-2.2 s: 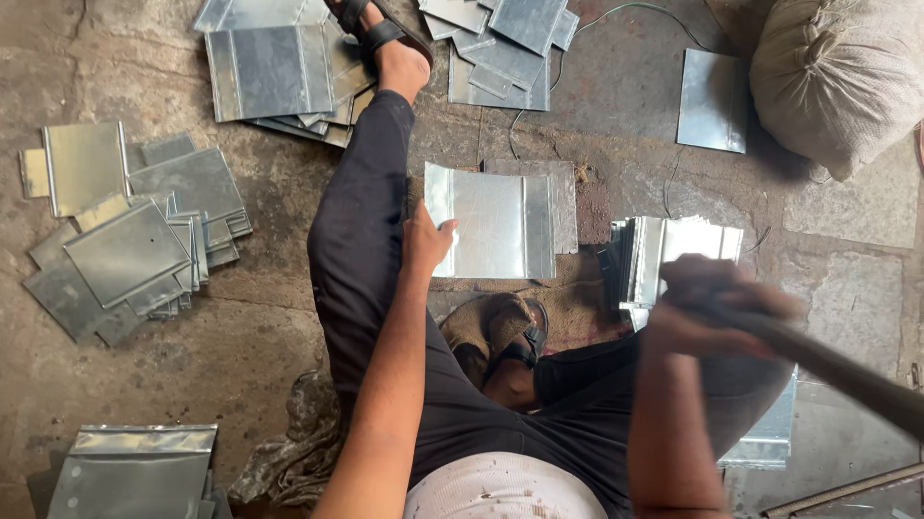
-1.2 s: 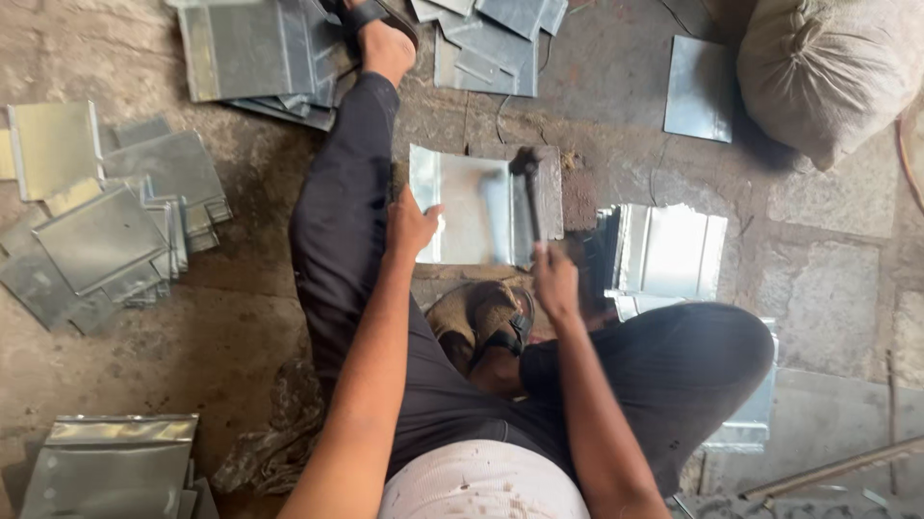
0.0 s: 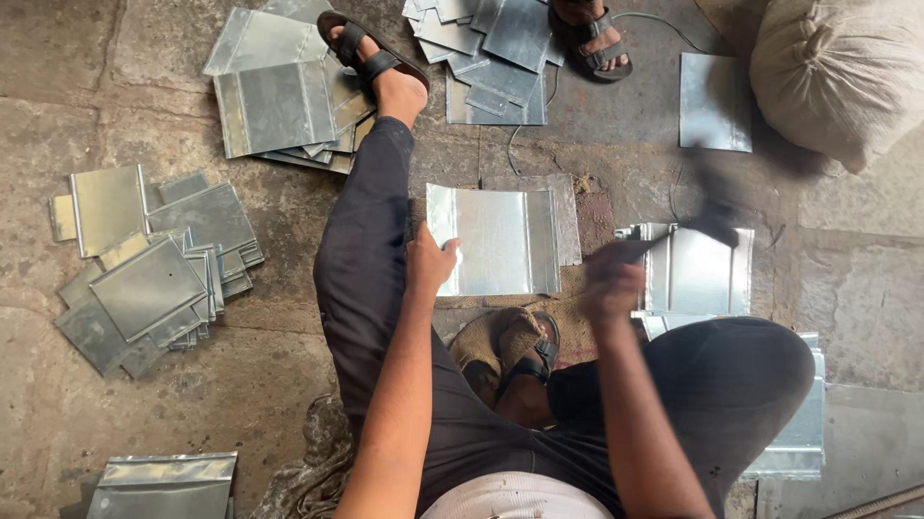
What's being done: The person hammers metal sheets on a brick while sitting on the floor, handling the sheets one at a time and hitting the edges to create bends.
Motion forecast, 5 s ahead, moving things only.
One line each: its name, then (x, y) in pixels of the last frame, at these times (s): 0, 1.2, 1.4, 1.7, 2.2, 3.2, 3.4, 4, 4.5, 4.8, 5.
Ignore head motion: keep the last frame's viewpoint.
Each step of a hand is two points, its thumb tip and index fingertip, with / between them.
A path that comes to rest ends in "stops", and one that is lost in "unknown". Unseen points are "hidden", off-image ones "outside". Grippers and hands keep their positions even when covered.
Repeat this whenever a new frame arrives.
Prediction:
ball-peen hammer: (667, 234) (591, 265) (603, 276) (600, 272) (590, 278) (570, 270) (563, 287) (600, 259) (639, 349) (648, 296) (868, 442)
creased metal sheet: (492, 241) (516, 226) (504, 227) (503, 223) (494, 220) (489, 209) (492, 213) (503, 216) stops
left hand: (457, 241)/(431, 228) (472, 241)/(499, 226) (456, 259)/(486, 239) (478, 263)/(475, 239) (484, 254)/(434, 252) (468, 218)/(417, 205) (470, 218)/(420, 202) (475, 229)/(435, 198) (479, 232)/(437, 202) (480, 235)/(438, 207) (479, 233)/(450, 218)
right hand: (619, 264)/(602, 265) (600, 287)/(581, 309) (608, 288)/(593, 312) (592, 288)/(585, 308) (573, 295)/(566, 304) (556, 316)/(568, 318) (553, 324)/(564, 328) (605, 306)/(587, 315) (635, 355)/(620, 339) (659, 332)/(633, 345) (764, 409)/(728, 355)

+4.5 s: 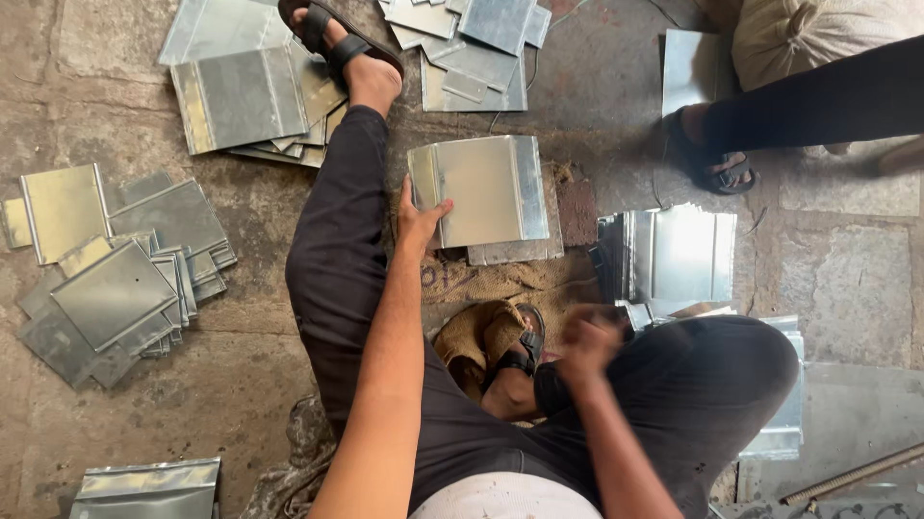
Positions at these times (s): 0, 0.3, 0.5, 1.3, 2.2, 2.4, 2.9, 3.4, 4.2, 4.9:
ball-peen hammer: (614, 320) (623, 266) (840, 406) (678, 300) (561, 221) (819, 229) (598, 204) (562, 223) (562, 202) (570, 181)
creased metal sheet: (478, 190) (480, 192) (481, 192) (482, 202) (485, 210) (485, 210) (485, 213) (487, 210) (490, 223) (487, 218)
left hand: (452, 206)/(407, 175) (454, 208)/(408, 180) (453, 206)/(422, 192) (456, 214)/(422, 202) (456, 215)/(409, 205) (457, 220)/(418, 211) (458, 222)/(420, 216) (463, 224)/(415, 215) (465, 230)/(430, 222) (459, 226)/(422, 220)
right hand: (610, 327)/(595, 310) (633, 302)/(608, 316) (737, 377)/(702, 323) (614, 298)/(598, 289) (572, 261)/(566, 283) (735, 282)/(686, 264) (600, 254)/(583, 275) (587, 264)/(581, 266) (567, 241)/(564, 261) (570, 226)/(570, 232)

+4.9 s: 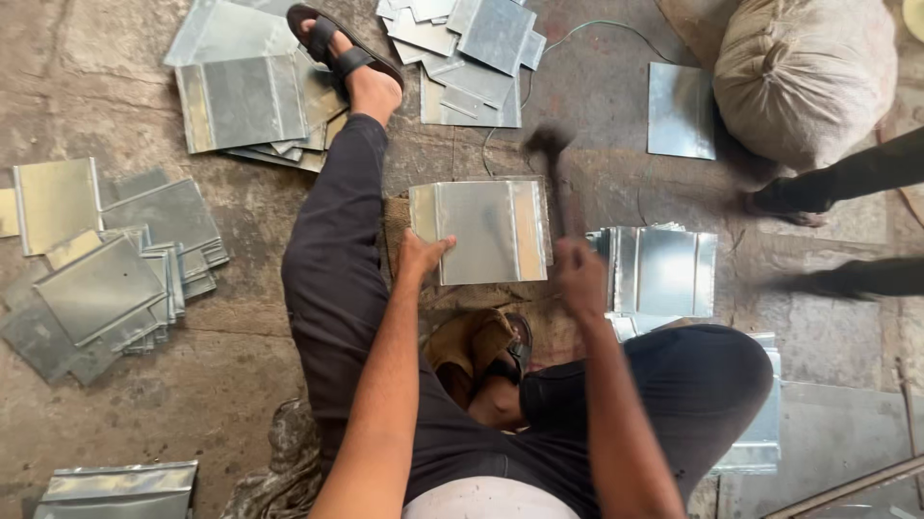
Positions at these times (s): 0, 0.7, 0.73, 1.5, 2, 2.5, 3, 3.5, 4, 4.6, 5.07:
ball-peen hammer: (560, 199) (590, 185) (596, 189) (561, 227) (532, 248) (577, 245) (586, 262) (585, 257) (584, 254) (531, 257) (541, 262)
creased metal sheet: (478, 232) (483, 221) (484, 221) (471, 182) (466, 172) (465, 170) (479, 225) (483, 228) (474, 205) (476, 217) (456, 197)
left hand: (451, 239)/(414, 232) (459, 230)/(416, 221) (460, 227)/(415, 219) (452, 192)/(413, 190) (444, 179)/(407, 177) (435, 178)/(397, 176) (516, 292)/(505, 286) (435, 193)/(426, 199) (428, 239)/(428, 249) (443, 217)/(415, 219) (441, 199)/(397, 205)
right hand: (560, 242)/(559, 248) (579, 240)/(568, 257) (581, 243)/(569, 258) (559, 269)/(554, 284) (554, 281)/(553, 294) (579, 283)/(566, 301) (592, 283)/(578, 303) (589, 281)/(577, 302) (586, 280)/(575, 302) (537, 293)/(533, 308) (547, 299)/(540, 321)

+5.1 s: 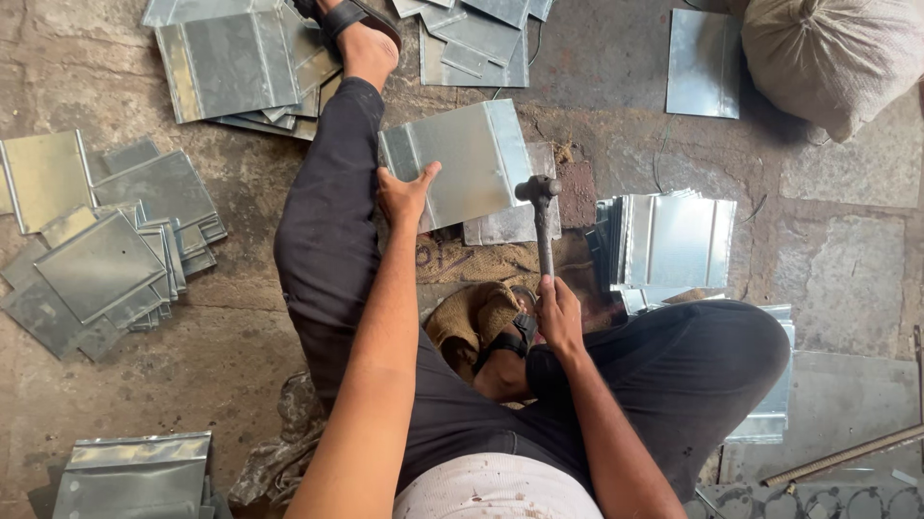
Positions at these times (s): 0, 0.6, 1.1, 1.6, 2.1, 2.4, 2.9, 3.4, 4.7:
ball-peen hammer: (543, 236) (606, 241) (556, 240) (587, 266) (801, 379) (536, 230) (653, 296) (851, 331) (863, 274)
creased metal sheet: (456, 164) (463, 165) (462, 162) (464, 165) (465, 172) (463, 166) (471, 179) (474, 189) (482, 199)
left hand: (440, 166)/(394, 171) (441, 154)/(399, 160) (437, 149)/(387, 147) (440, 155)/(396, 159) (440, 162)/(399, 167) (439, 157)/(395, 159) (444, 167)/(406, 173) (443, 172)/(405, 178) (452, 186)/(413, 191)
right hand: (547, 275)/(540, 297) (607, 298)/(578, 297) (558, 275)/(546, 296) (567, 284)/(557, 290) (697, 345)/(655, 300) (558, 275)/(549, 295) (617, 296)/(595, 293) (752, 311)/(734, 285) (775, 295)/(729, 273)

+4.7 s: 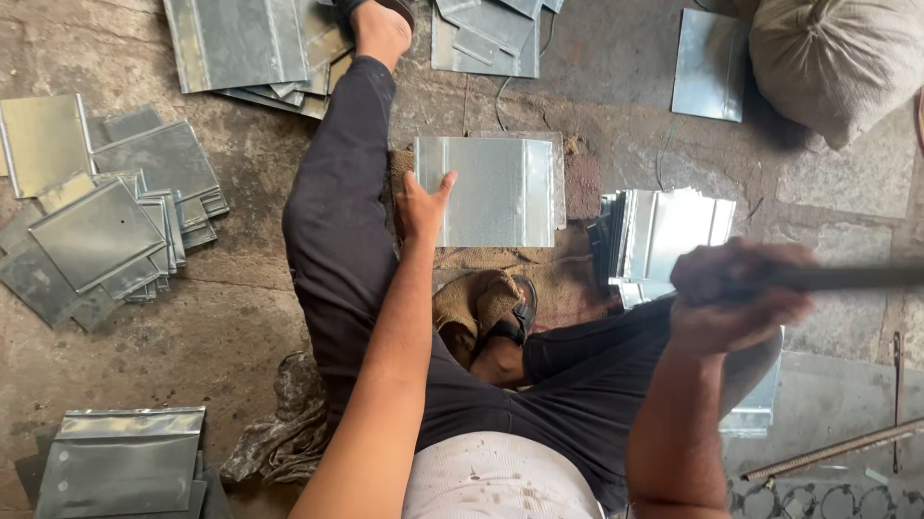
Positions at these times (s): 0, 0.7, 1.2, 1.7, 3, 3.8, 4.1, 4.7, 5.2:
ball-peen hammer: (859, 277) (847, 303) (629, 180) (549, 209) (579, 181) (560, 207) (543, 228) (554, 242) (554, 245)
creased metal sheet: (484, 192) (483, 199) (483, 206) (481, 207) (484, 203) (473, 151) (468, 144) (460, 122) outside
left hand: (455, 176)/(415, 180) (453, 184)/(419, 194) (453, 186)/(417, 196) (452, 189)/(416, 198) (452, 186)/(423, 200) (440, 130)/(410, 147) (435, 126)/(403, 143) (404, 110)/(387, 124) (176, 62)/(155, 79)
right hand: (774, 294)/(730, 272) (686, 295)/(659, 279) (625, 259)/(600, 270) (563, 252)/(554, 271) (581, 225)/(567, 248) (567, 251)/(555, 277) (557, 262)/(550, 283) (559, 272)/(549, 300) (553, 270)/(540, 300)

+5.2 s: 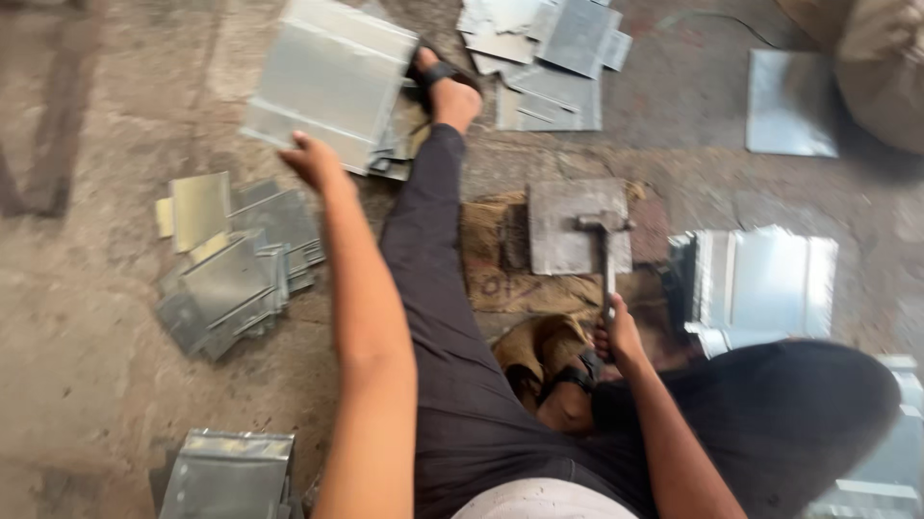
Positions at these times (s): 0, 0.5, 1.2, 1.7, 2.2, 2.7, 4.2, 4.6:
ball-peen hammer: (608, 265) (596, 274) (596, 274) (596, 274) (596, 274) (596, 274) (663, 275) (632, 263)
creased metal sheet: (331, 84) (333, 118) stops
creased metal sheet: (764, 284) (764, 284) (751, 267) (804, 211) (556, 219) (527, 216) (522, 201) (523, 207)
left hand: (297, 133)/(284, 147) (484, 209)/(479, 202) (521, 230)/(515, 221) (515, 217)/(510, 212) (486, 209)/(481, 209) (502, 214)/(454, 180) (504, 199)/(457, 187) (506, 200)/(460, 187)
right hand: (615, 293)/(604, 324) (656, 273)/(658, 283) (691, 290)/(688, 288) (825, 220)/(830, 214) (619, 252)/(622, 237) (597, 233)/(616, 240) (648, 302)/(634, 312) (624, 280)/(622, 294)

